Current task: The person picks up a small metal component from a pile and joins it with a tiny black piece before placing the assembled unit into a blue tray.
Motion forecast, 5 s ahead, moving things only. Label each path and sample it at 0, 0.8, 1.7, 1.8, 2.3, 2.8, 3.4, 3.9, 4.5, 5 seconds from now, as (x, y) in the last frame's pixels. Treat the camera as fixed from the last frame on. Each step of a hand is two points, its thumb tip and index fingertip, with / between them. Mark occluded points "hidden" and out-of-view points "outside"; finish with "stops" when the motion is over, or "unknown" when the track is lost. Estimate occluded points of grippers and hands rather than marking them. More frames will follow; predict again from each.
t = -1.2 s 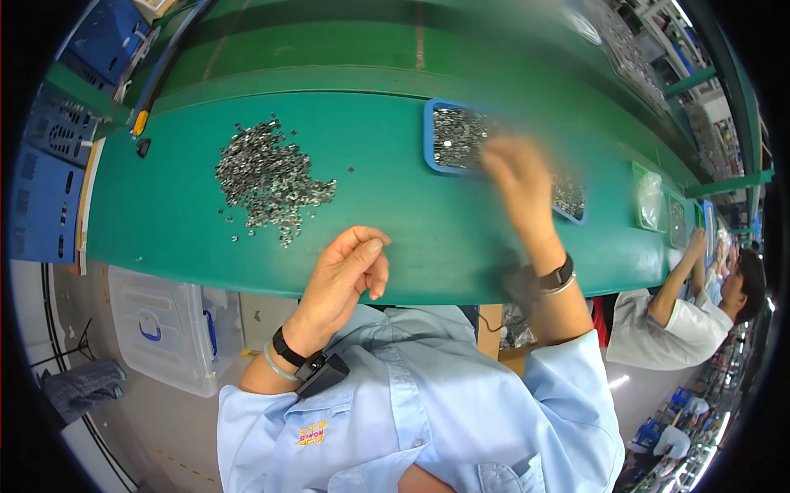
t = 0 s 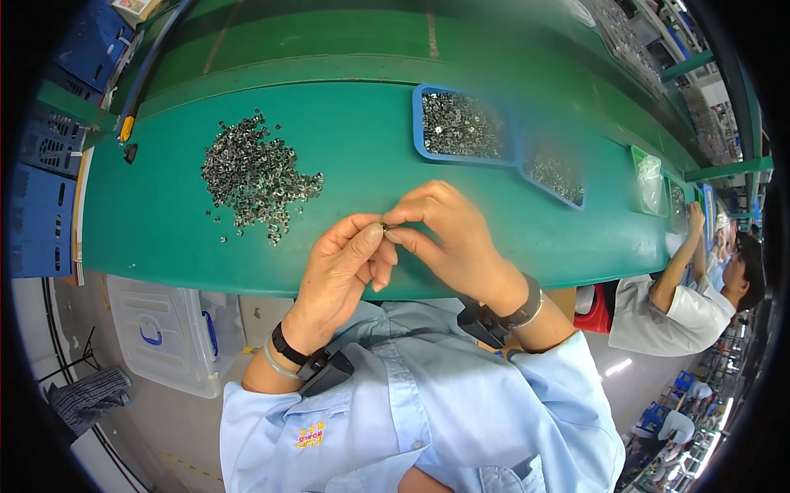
small metal component: (385, 228) (402, 247) (415, 257) (416, 259) (413, 251) (418, 238) hidden hidden hidden hidden
small metal component: hidden hidden hidden hidden hidden hidden hidden (340, 177) (396, 228) (407, 238)
left hand: (370, 226)/(389, 224) (387, 241)/(393, 247) (394, 247)/(404, 258) (395, 249)/(403, 259) (396, 238)/(400, 252) (403, 231)/(409, 242) (351, 241)/(361, 239) (330, 231)/(343, 229) (379, 218)/(399, 229) (391, 230)/(405, 237)
right hand: (395, 235)/(394, 218) (406, 253)/(410, 241) (414, 262)/(420, 250) (415, 262)/(421, 251) (414, 254)/(418, 244) (416, 243)/(419, 233) (408, 140)/(404, 130) (349, 185)/(344, 174) (403, 237)/(403, 219) (416, 244)/(419, 230)

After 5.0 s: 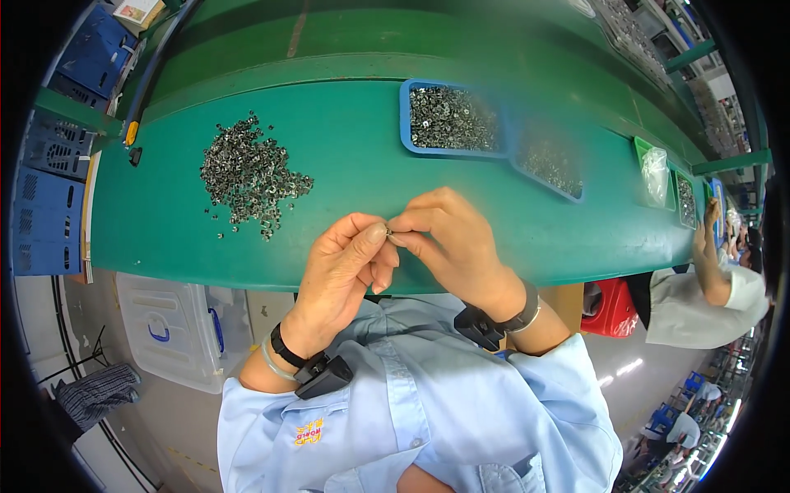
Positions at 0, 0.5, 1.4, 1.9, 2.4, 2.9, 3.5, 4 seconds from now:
small metal component: (389, 232) (388, 236) (393, 244) (385, 250) (395, 241) (400, 242) (399, 253) hidden
left hand: (372, 224)/(388, 231) (373, 231)/(385, 236) (372, 239)/(384, 246) (366, 241)/(375, 248) (366, 227)/(380, 244) (383, 235)/(389, 245) (380, 234)/(386, 249) (250, 224)/(263, 223)
right hand: (399, 238)/(400, 223) (397, 240)/(395, 227) (395, 251)/(400, 235) (389, 254)/(394, 245) (395, 245)/(398, 235) (400, 246)/(403, 237) (399, 248)/(400, 242) (430, 130)/(427, 115)

